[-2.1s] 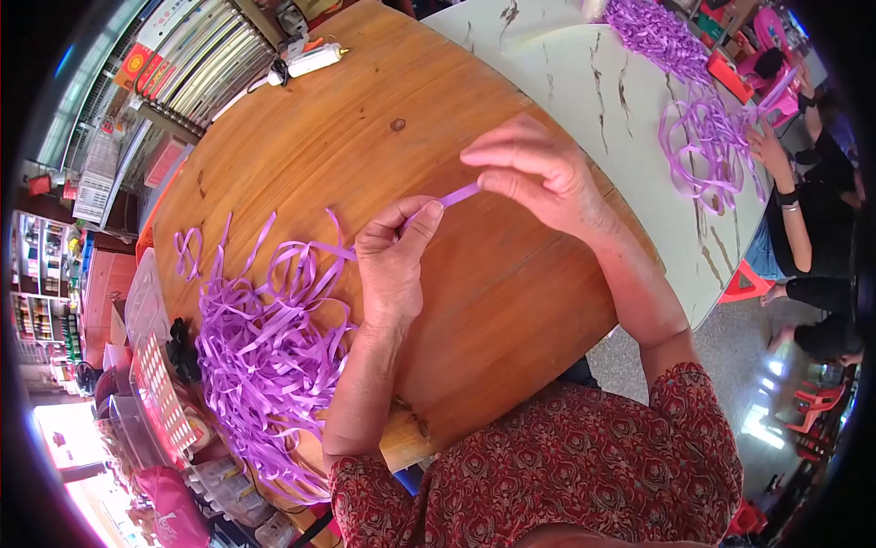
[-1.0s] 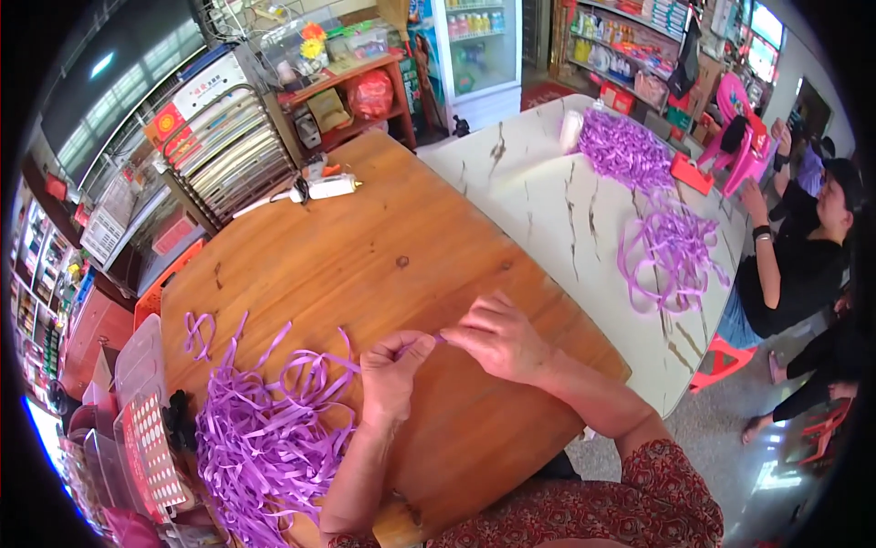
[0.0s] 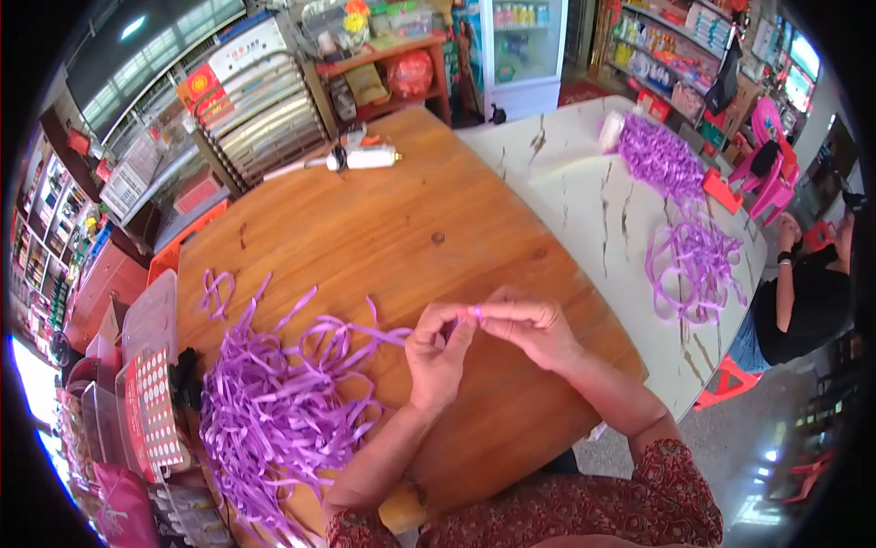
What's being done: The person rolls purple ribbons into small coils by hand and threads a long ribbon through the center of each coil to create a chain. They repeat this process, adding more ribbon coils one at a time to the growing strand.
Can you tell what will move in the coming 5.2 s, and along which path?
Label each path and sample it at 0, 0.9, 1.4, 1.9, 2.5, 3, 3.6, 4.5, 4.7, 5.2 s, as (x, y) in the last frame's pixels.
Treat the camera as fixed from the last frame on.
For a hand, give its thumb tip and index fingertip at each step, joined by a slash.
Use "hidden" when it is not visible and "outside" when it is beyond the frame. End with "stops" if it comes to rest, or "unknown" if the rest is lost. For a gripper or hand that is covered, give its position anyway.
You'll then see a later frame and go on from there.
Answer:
long purple ribbon: (474, 314) (473, 309) (479, 315) (446, 330) (475, 315) (483, 321) (477, 319) (491, 319) (488, 318) (457, 332)
right hand: (488, 327)/(476, 313) (489, 314)/(479, 303) (487, 330)/(476, 311) (499, 333)/(480, 316) (496, 314)/(495, 294) (493, 313)/(489, 317) (493, 318)/(489, 310) (504, 315)/(503, 309) (502, 312)/(501, 308) (488, 337)/(475, 310)

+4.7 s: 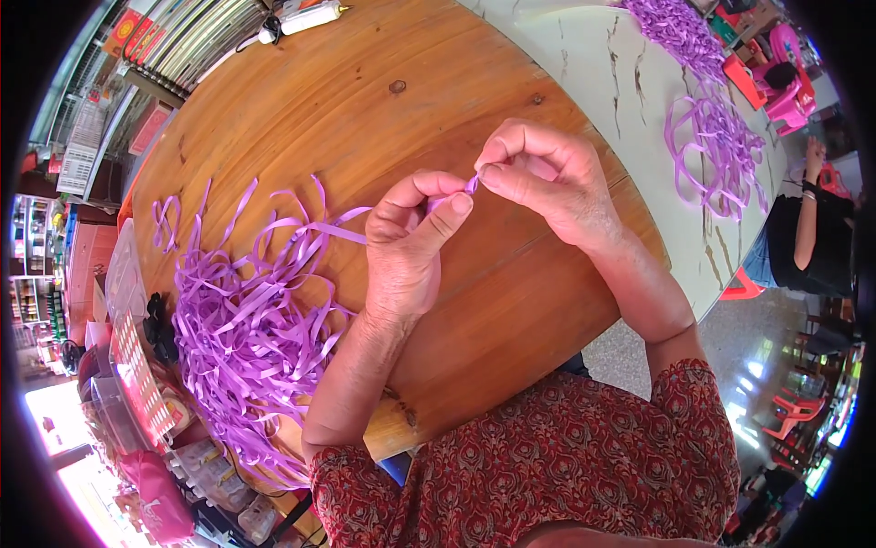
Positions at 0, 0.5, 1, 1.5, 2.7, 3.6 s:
long purple ribbon: (471, 185) (427, 208) (462, 181) (446, 143) (410, 272) (407, 265)
left hand: (460, 199)/(457, 180) (453, 199)/(455, 185) (445, 182)/(445, 182) (375, 164)/(367, 145) (395, 233)/(414, 228) (348, 270)/(349, 256)
right hand: (490, 176)/(488, 169) (471, 212)/(449, 175) (491, 178)/(486, 168) (540, 99)/(529, 84) (420, 241)/(374, 225) (498, 235)/(472, 214)

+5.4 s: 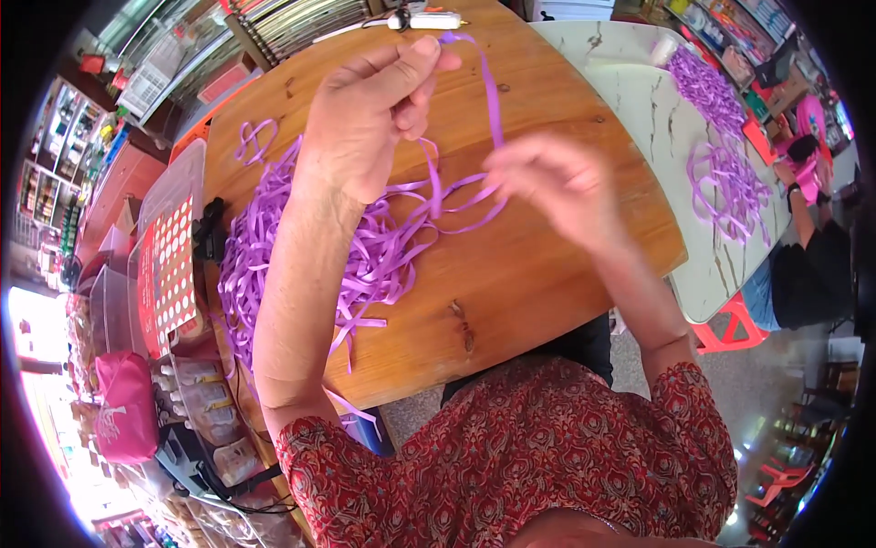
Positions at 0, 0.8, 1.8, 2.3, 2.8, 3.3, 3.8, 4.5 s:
long purple ribbon: (486, 75) (602, 147) (611, 188) (600, 191) (597, 142) (577, 149) (561, 131) (598, 208)
left hand: (430, 39)/(451, 63) (555, 72)/(562, 100) (576, 124)/(575, 127) (586, 142)/(581, 137) (453, 155)/(453, 142) (308, 177)/(305, 168) (273, 159)/(286, 142) (482, 164)/(488, 139)
right hand: (501, 181)/(485, 171) (595, 100)/(583, 76) (581, 142)/(580, 108) (590, 152)/(591, 127) (693, 159)/(697, 154) (754, 184)/(756, 177) (749, 180)/(747, 170) (686, 154)/(680, 130)

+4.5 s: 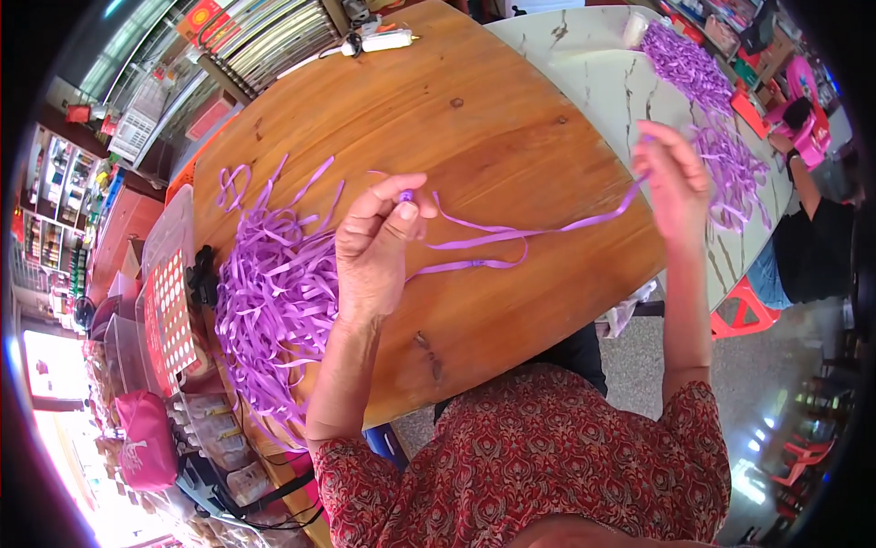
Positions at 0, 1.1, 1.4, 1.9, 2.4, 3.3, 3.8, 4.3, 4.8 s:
long purple ribbon: (547, 230) (487, 209) (484, 216) (482, 233) (495, 224) (493, 217) (470, 220) (474, 207) (472, 221)
left hand: (413, 206)/(417, 178) (503, 230)/(490, 184) (501, 231)/(495, 196) (493, 242)/(488, 222) (504, 240)/(501, 207) (500, 237)/(494, 194) (476, 237)/(480, 220) (458, 209)/(468, 190) (420, 199)/(439, 162)
right hand: (652, 150)/(643, 124) (511, 211)/(499, 157) (504, 221)/(489, 166) (508, 241)/(495, 222) (512, 228)/(506, 219) (512, 217)/(502, 219) (488, 241)/(486, 244) (483, 225)/(487, 224) (496, 230)/(492, 222)

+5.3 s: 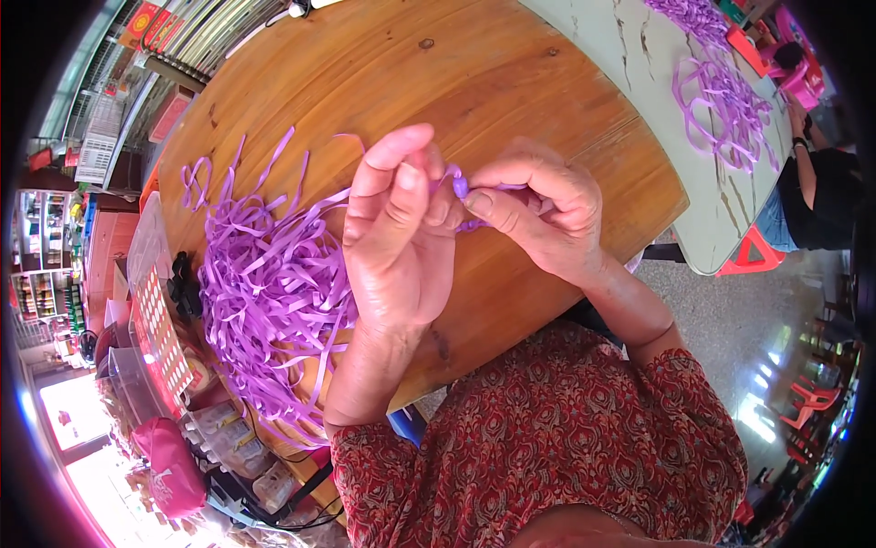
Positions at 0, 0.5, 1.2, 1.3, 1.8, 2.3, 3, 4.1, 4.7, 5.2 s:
long purple ribbon: (458, 184) (460, 202) (431, 190) (430, 194) (483, 180) (495, 185) (499, 198) (508, 208) (518, 224) (517, 234)
left hand: (404, 169)/(414, 122) (414, 172)/(410, 124) (471, 182)/(469, 165) (469, 187)/(467, 175) (477, 194)/(472, 171) (487, 208)/(479, 180) (496, 210)/(490, 192) (493, 226)/(488, 204) (513, 247)/(507, 209) (526, 256)/(509, 221)
right hand: (473, 210)/(470, 185) (456, 222)/(464, 183) (488, 188)/(488, 166) (491, 188)/(489, 164) (507, 191)/(500, 158) (509, 197)/(507, 168) (513, 210)/(513, 184) (517, 238)/(505, 173) (541, 233)/(532, 185) (556, 240)/(540, 200)

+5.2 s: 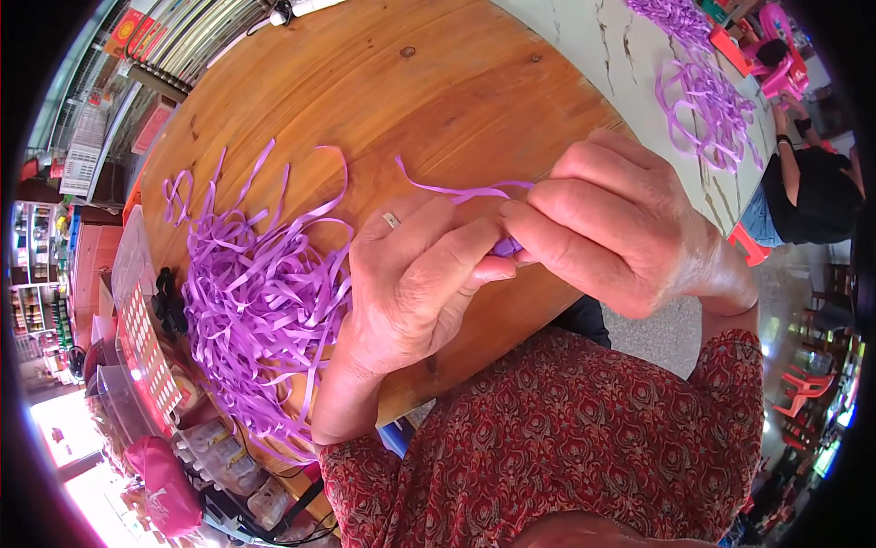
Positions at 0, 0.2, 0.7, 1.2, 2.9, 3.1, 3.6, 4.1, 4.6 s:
long purple ribbon: (506, 247) (521, 262) (537, 297) (504, 228) hidden hidden hidden hidden hidden
long purple ribbon: (463, 196) (463, 196) (463, 196) hidden (434, 243) (446, 249) (483, 197) (463, 134) (414, 185)
left hand: (516, 269)/(498, 234) (530, 284)/(514, 245) (519, 303)/(516, 284) (519, 266)/(497, 193) (566, 336)/(564, 322) (566, 320)/(562, 309) (491, 208)/(485, 189) (344, 163)/(333, 150) (509, 191)/(513, 175)
right hand: (546, 251)/(529, 212) (574, 261)/(547, 228) (561, 312)/(561, 276) (537, 235)/(528, 232) (473, 246)/(460, 219) (485, 243)/(478, 229) (510, 194)/(502, 179) (585, 136)/(571, 122) (545, 176)/(531, 153)

